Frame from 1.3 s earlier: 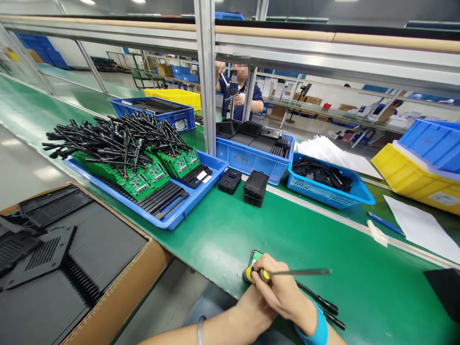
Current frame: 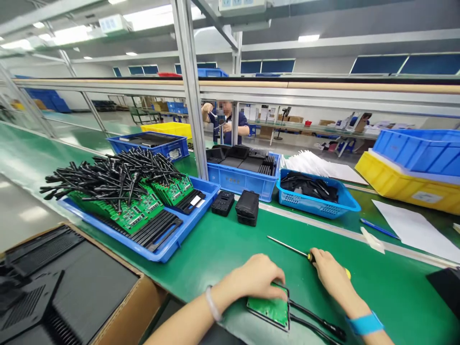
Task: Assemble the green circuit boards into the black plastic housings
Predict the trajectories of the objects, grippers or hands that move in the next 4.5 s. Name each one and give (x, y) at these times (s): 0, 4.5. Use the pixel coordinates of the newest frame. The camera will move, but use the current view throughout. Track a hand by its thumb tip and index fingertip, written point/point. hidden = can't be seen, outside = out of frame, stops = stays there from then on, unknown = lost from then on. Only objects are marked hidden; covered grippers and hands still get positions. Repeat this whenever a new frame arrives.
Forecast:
green circuit board with cables: (269, 307) (289, 302)
black plastic housing: (269, 310) (289, 303)
black plastic housing cover: (248, 200) (293, 298)
left hand: (285, 293)/(281, 279) (285, 311)/(285, 287)
right hand: (315, 259)/(308, 258) (303, 319)/(296, 300)

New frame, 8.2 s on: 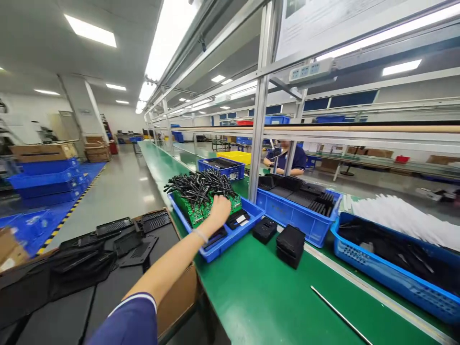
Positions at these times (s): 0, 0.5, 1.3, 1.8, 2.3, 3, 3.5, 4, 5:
green circuit board with cables: hidden hidden (305, 342) (304, 344) (306, 344) (302, 335) (307, 342) outside (275, 282)

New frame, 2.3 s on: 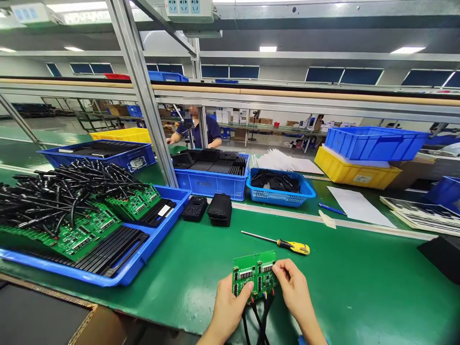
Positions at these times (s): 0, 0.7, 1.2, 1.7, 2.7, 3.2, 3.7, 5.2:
green circuit board with cables: (244, 276) (241, 272) (245, 273) (245, 275) (213, 252) (192, 243) (176, 237) (176, 237)
green circuit board with cables: (266, 272) (259, 268) (266, 268) (266, 270) (263, 262) hidden hidden (247, 285)
black plastic housing: (194, 205) (194, 205) (194, 205) (194, 205) (194, 205) (194, 205) (221, 254) (246, 289)
left hand: (255, 281)/(256, 279) (253, 277)/(253, 275) (256, 271)/(255, 269) (255, 271)/(255, 268) (217, 252)/(218, 252) (196, 215)/(193, 209) (236, 271)/(246, 265) (246, 315)/(255, 278)
right hand: (274, 264)/(273, 274) (253, 268)/(250, 272) (271, 245)/(272, 253) (327, 218)/(332, 220) (268, 271)/(252, 272) unknown

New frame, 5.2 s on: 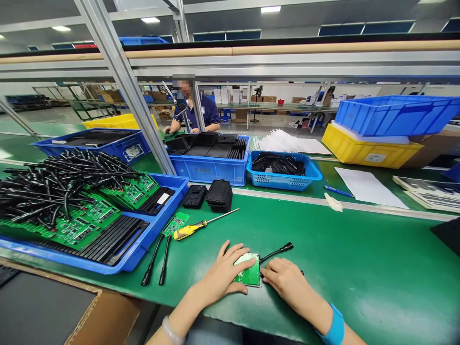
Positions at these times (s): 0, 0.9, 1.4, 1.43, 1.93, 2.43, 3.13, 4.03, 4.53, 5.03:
yellow-handled screwdriver: (205, 222) (205, 222) (205, 222) (205, 222) (205, 222) (205, 222) (239, 218) (277, 232) (238, 240) (235, 256)
green circuit board with cables: (247, 269) (249, 270) (249, 267) (249, 267) (249, 270) (251, 268) (245, 265) (247, 265) (241, 262) (238, 259)
black plastic housing: (247, 272) (248, 271) (248, 270) (248, 270) (248, 272) (250, 270) (244, 267) (246, 268) (239, 264) (235, 262)
left hand: (247, 296)/(256, 262) (251, 296)/(256, 261) (248, 284)/(256, 265) (248, 284)/(256, 266) (249, 302)/(256, 270) (252, 291)/(256, 269) (258, 314)/(256, 267) (261, 305)/(257, 267) (261, 278)/(260, 262) (259, 295)/(261, 266)
right hand: (262, 273)/(264, 278) (263, 265)/(263, 270) (264, 274)/(259, 273) (265, 273)/(259, 274) (265, 272)/(259, 275) (250, 251)/(247, 258) (235, 221)/(228, 218) (249, 236)/(251, 242) (222, 244)/(227, 252) (221, 265)/(222, 276)

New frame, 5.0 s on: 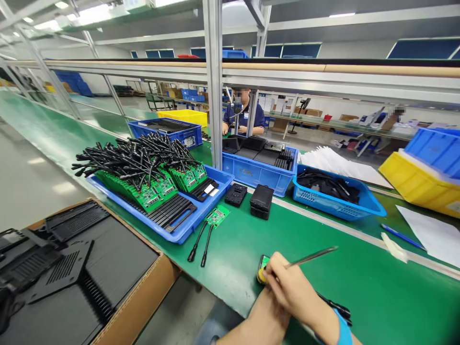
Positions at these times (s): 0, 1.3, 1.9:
yellow-handled screwdriver: (287, 266) (334, 301) (320, 245)
green circuit board with cables: (266, 268) (273, 277) (275, 276)
black plastic housing: (264, 270) (273, 280) (275, 279)
left hand: (292, 316)/(297, 287) (271, 296)/(288, 269) (273, 213)/(268, 198)
right hand: (271, 270)/(272, 281) (298, 287)/(292, 291) (328, 252)/(315, 248)

